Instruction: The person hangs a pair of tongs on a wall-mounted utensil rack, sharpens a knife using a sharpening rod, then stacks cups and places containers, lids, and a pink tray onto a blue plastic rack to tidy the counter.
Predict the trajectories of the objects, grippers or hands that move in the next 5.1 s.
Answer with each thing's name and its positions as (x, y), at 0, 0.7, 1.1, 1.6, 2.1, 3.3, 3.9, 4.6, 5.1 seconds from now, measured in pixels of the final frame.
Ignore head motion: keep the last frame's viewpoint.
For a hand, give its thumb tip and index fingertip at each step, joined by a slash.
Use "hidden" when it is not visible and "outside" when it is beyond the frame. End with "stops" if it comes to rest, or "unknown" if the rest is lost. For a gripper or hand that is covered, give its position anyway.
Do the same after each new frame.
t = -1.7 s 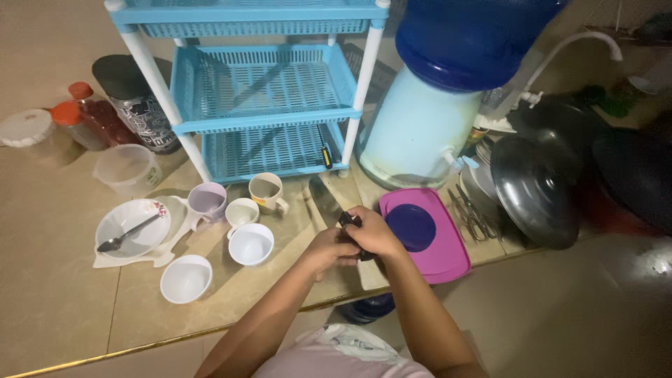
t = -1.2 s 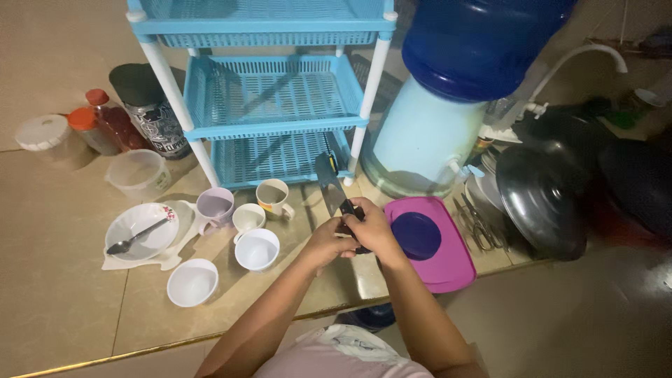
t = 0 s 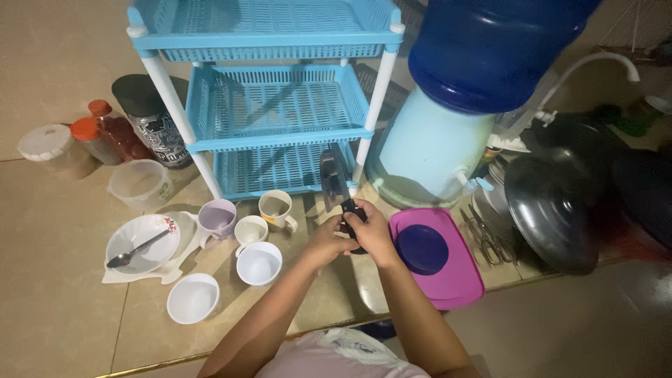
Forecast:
bunch of black-handled knives: (344, 200) (337, 187) (337, 179) (335, 173) (334, 169) (328, 169) stops
left hand: (357, 243)/(353, 221) (348, 224)/(346, 206) (346, 212)/(344, 197) (342, 202)/(341, 187) (339, 195)/(338, 183) (332, 190)/(335, 175) (332, 182)/(336, 175) (332, 180)/(331, 171) (328, 182)/(325, 166)
right hand: (347, 213)/(348, 202) (340, 197)/(341, 188) (339, 188)/(342, 179) (336, 180)/(339, 171) (334, 174)/(340, 165) (329, 170)/(333, 157) (332, 175)/(331, 171) (337, 187)/(336, 177) (334, 185)/(335, 176)

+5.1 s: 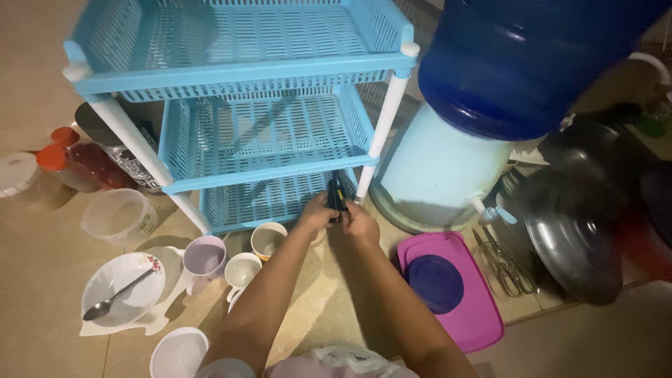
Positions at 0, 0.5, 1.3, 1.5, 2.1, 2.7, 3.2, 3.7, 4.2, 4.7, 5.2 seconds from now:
small knife with yellow and black handle: (341, 193) (341, 193) (339, 195) (337, 196) hidden hidden hidden hidden (324, 196) (313, 192) (318, 204)
left hand: (340, 212)/(335, 191) (341, 208)/(339, 189) (339, 214)/(330, 185) (337, 213)/(326, 183) (346, 210)/(332, 178) (355, 201)/(343, 179) (353, 206)/(340, 181) (353, 205)/(333, 183) (330, 204)/(311, 181) (318, 196)/(314, 195) (326, 208)/(327, 201)
right hand: (346, 214)/(346, 202) (351, 205)/(350, 197) (347, 216)/(342, 205) (346, 216)/(342, 201) (349, 203)/(345, 194) (358, 207)/(351, 202) (354, 209)/(348, 202) (346, 214)/(343, 208) (336, 213)/(342, 200) (341, 214)/(347, 200) (332, 220)/(335, 209)

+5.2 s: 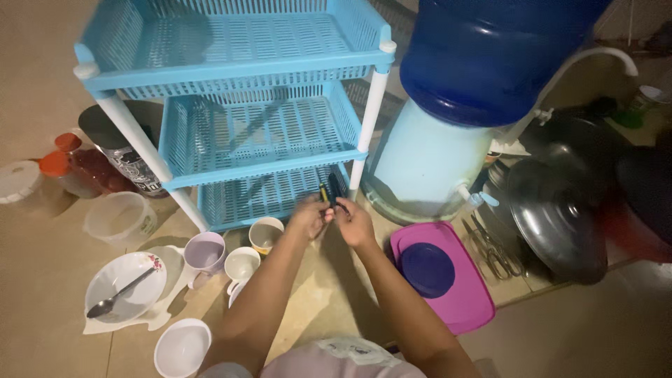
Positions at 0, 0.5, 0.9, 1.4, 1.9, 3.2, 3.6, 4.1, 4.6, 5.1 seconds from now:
small knife with yellow and black handle: (324, 194) (341, 193) (339, 191) stops
left hand: (331, 199)/(332, 192) (346, 198)/(350, 194) (344, 194)/(349, 193) (337, 192)/(336, 182) (331, 216)/(320, 188) (330, 211)/(318, 184) (328, 213)/(318, 186) (327, 214)/(316, 187) (306, 220)/(299, 209) (310, 215)/(294, 193)
right hand: (337, 210)/(339, 200) (348, 207)/(344, 193) (345, 203)/(338, 192) (345, 197)/(346, 190) (342, 195)/(356, 183) (331, 204)/(352, 184) (329, 201)/(348, 180) (329, 200)/(347, 181) (324, 200)/(342, 185) (323, 202)/(344, 185)

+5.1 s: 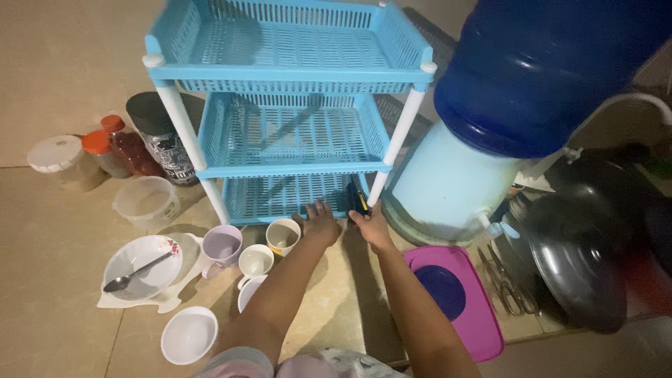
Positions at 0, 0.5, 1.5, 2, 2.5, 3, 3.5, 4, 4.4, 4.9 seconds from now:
white plastic tub with blue label: (250, 292) (250, 292) (250, 292) (250, 292) (266, 300) (274, 287) (281, 178) (279, 117) (256, 108) (243, 109)
left hand: (336, 223)/(324, 199) (345, 241)/(334, 207) (316, 335)/(310, 311) (197, 354)/(181, 335) (139, 339)/(126, 325) (189, 307)/(175, 282) (95, 338)/(53, 332) (92, 356)/(45, 358) (94, 347)/(49, 350) (100, 338)/(60, 336)
right hand: (351, 212)/(372, 199) (357, 218)/(387, 205) (333, 273)/(333, 279) (291, 323)/(295, 272) (262, 329)/(280, 276) (266, 312)/(288, 272) (280, 196)/(297, 163) (278, 124)/(287, 109) (254, 124)/(275, 83) (240, 118)/(257, 74)

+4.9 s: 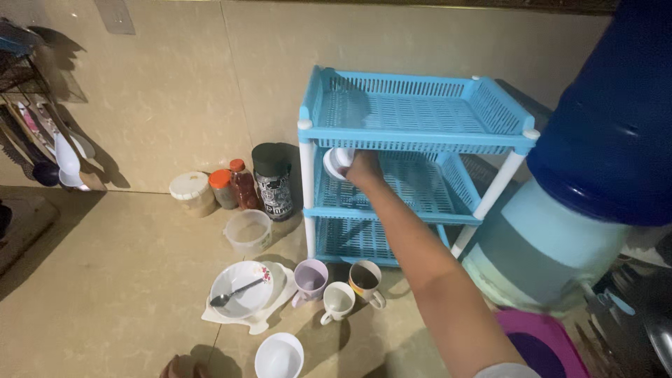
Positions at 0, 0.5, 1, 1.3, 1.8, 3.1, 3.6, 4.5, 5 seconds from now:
left hand: (200, 352)/(174, 343) (201, 346)/(176, 337) (201, 350)/(178, 340) (203, 349)/(179, 340) (202, 349)/(180, 340) (202, 346)/(181, 337) (199, 353)/(175, 343) (197, 362)/(178, 353) (194, 368)/(176, 358)
right hand: (337, 170)/(356, 135) (331, 167)/(353, 137) (338, 166)/(353, 136) (337, 166)/(353, 141) (338, 164)/(352, 140) (346, 165)/(349, 148) (349, 156)/(350, 148) (349, 202)/(346, 194) (335, 269)/(329, 260)

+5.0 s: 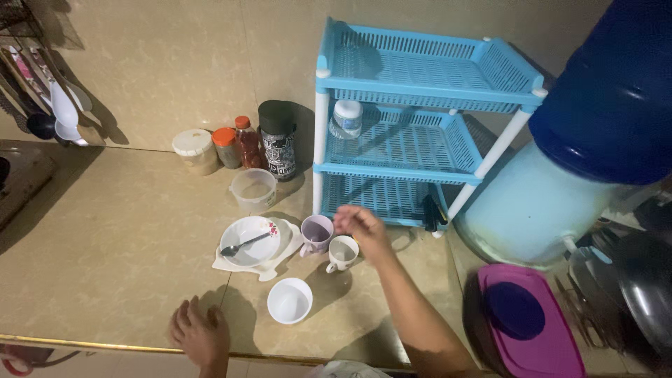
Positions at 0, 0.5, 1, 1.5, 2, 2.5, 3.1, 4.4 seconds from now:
white plastic tub with orange label: (290, 300) (290, 300) (295, 301) (319, 265) (361, 225) (374, 185) (368, 145) (357, 116)
left hand: (212, 307)/(195, 297) (282, 331)/(251, 288) (304, 333)/(281, 268) (327, 295)/(312, 237) (367, 244)/(345, 191) (373, 221)/(358, 174) (366, 173)/(353, 136) (358, 123)/(343, 92)
right hand: (347, 219)/(340, 211) (328, 281)/(319, 262) (328, 309)/(319, 276) (348, 274)/(345, 261) (392, 237)/(369, 227) (388, 198)/(401, 174) (370, 163)/(396, 131) (371, 123)/(386, 96)

